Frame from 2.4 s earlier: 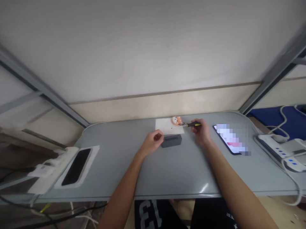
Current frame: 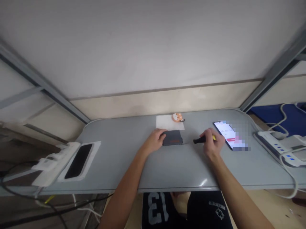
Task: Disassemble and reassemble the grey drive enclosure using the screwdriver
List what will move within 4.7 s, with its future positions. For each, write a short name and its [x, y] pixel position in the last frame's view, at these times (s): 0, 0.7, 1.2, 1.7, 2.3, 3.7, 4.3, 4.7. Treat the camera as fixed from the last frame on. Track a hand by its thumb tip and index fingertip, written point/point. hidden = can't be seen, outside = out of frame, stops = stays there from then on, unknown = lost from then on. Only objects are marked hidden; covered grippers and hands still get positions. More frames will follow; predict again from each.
black and yellow screwdriver: [199, 141] [198, 142] [182, 146] [184, 144] [189, 133] [190, 135] [190, 136] [186, 143]
grey enclosure cover with red lettering: [172, 137] [172, 138] [171, 138] [172, 138] [172, 139] [167, 145] stops
dark grey enclosure base tray: [172, 139] [172, 140] [171, 140] [172, 140] [172, 141] [167, 147] stops
right hand: [207, 131]/[201, 139] [204, 133]/[198, 142] [186, 139]/[182, 145] [188, 134]/[185, 142] [199, 125]/[192, 132] [198, 126]/[193, 133] [198, 126]/[193, 134] [191, 130]/[188, 139]

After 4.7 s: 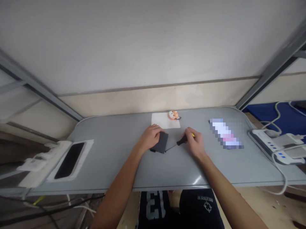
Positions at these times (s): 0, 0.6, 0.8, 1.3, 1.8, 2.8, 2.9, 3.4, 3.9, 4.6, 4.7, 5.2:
black and yellow screwdriver: [181, 142] [189, 132] [187, 131] [187, 130] [189, 135] [197, 139] [195, 139] [184, 141] [183, 142] [188, 138] [186, 132] [184, 124]
grey enclosure cover with red lettering: [160, 142] [160, 143] [159, 143] [157, 141] [161, 143] [171, 140] [172, 140] [170, 140] [177, 138] [182, 138] [183, 138] [187, 134]
dark grey enclosure base tray: [160, 144] [160, 145] [159, 145] [157, 143] [161, 145] [171, 142] [172, 142] [167, 141] stops
left hand: [158, 132]/[166, 134] [171, 137]/[172, 137] [166, 132]/[166, 134] [154, 124]/[154, 124] [156, 146]/[161, 134] [170, 151]/[167, 136] [170, 152]/[168, 136] [166, 154]/[170, 133] [164, 152]/[169, 136] [169, 147]/[172, 136] stops
right hand: [186, 129]/[183, 138] [198, 124]/[193, 129] [198, 123]/[191, 129] [197, 124]/[191, 128] [197, 125]/[192, 131] [212, 133]/[201, 137] [209, 134]/[198, 138] [193, 134]/[187, 141] [191, 135]/[186, 141] [199, 130]/[192, 136] [196, 123]/[189, 129] [192, 114]/[187, 120]

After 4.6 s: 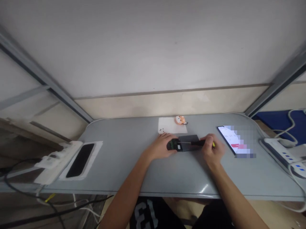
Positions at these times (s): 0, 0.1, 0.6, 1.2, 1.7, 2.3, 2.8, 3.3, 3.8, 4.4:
black and yellow screwdriver: [197, 143] [195, 137] [192, 128] [192, 135] [196, 130] [194, 128] [192, 126] [193, 121] [193, 122] [179, 133]
grey enclosure cover with red lettering: [190, 143] [191, 144] [196, 139] [196, 139] [196, 139] [196, 139] [196, 139] [196, 139] [196, 139] [201, 137]
left hand: [177, 152]/[179, 141] [176, 151]/[179, 141] [177, 150]/[179, 141] [176, 149]/[180, 141] [181, 147]/[180, 146] [175, 138]/[175, 140] [172, 135]/[171, 138] [174, 128]/[173, 129] [168, 129]/[168, 133] [164, 140]/[166, 141]
right hand: [209, 135]/[201, 142] [205, 128]/[198, 134] [200, 119]/[195, 125] [194, 122]/[195, 131] [199, 119]/[197, 127] [198, 118]/[195, 125] [199, 115]/[194, 123] [202, 113]/[196, 119] [201, 113]/[196, 120] [179, 129]/[178, 138]

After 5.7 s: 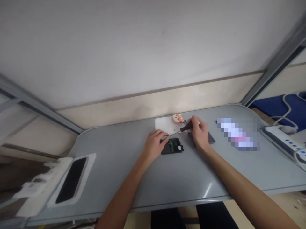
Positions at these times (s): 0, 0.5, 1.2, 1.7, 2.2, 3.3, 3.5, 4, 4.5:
black and yellow screwdriver: [185, 128] [190, 123] [198, 119] [194, 123] [197, 121] [194, 123] [193, 124] [192, 124] [194, 127]
green circuit board: [174, 146] [174, 145] [173, 145] [174, 144] [175, 142] [185, 158] stops
left hand: [168, 137]/[168, 137] [172, 131]/[172, 132] [176, 141]/[175, 132] [177, 152]/[178, 138] [177, 147]/[179, 137] [163, 137]/[164, 140] [162, 139]/[163, 141] [164, 140]/[163, 144] [161, 141]/[161, 145]
right hand: [194, 116]/[187, 124] [201, 112]/[193, 120] [211, 108]/[201, 116] [204, 110]/[196, 119] [209, 111]/[201, 118] [204, 112]/[197, 119] [203, 112]/[196, 119] stops

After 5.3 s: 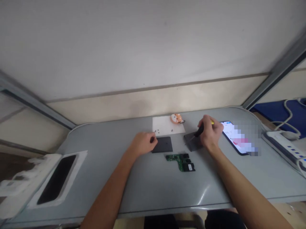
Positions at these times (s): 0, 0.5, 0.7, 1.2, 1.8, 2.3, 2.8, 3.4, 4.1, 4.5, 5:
black and yellow screwdriver: [198, 133] [190, 128] [186, 129] [183, 129] [186, 128] [187, 127] [187, 127] [186, 128] [187, 127] stops
right hand: [203, 117]/[199, 128] [198, 116]/[192, 124] [192, 116]/[187, 124] [188, 116]/[183, 125] [191, 115]/[187, 123] [192, 114]/[187, 122] [193, 116]/[187, 123] [191, 115]/[186, 123] [192, 115]/[187, 123] [193, 115]/[188, 122] [195, 116]/[189, 122]

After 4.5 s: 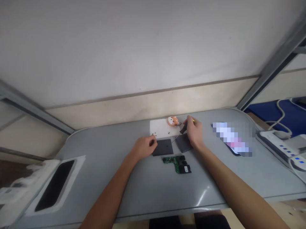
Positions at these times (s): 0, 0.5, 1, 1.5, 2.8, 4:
black and yellow screwdriver: [184, 129] [185, 129] [184, 130] [187, 127] [189, 132] [198, 168]
left hand: [154, 142]/[155, 146] [154, 142]/[154, 146] [154, 142]/[155, 146] [155, 140]/[156, 141] [155, 141]/[149, 151] [151, 146]/[151, 148]
right hand: [188, 118]/[184, 125] [190, 118]/[185, 124] [191, 118]/[186, 124] [194, 114]/[189, 123] [177, 133]/[182, 134] [185, 177]/[178, 165]

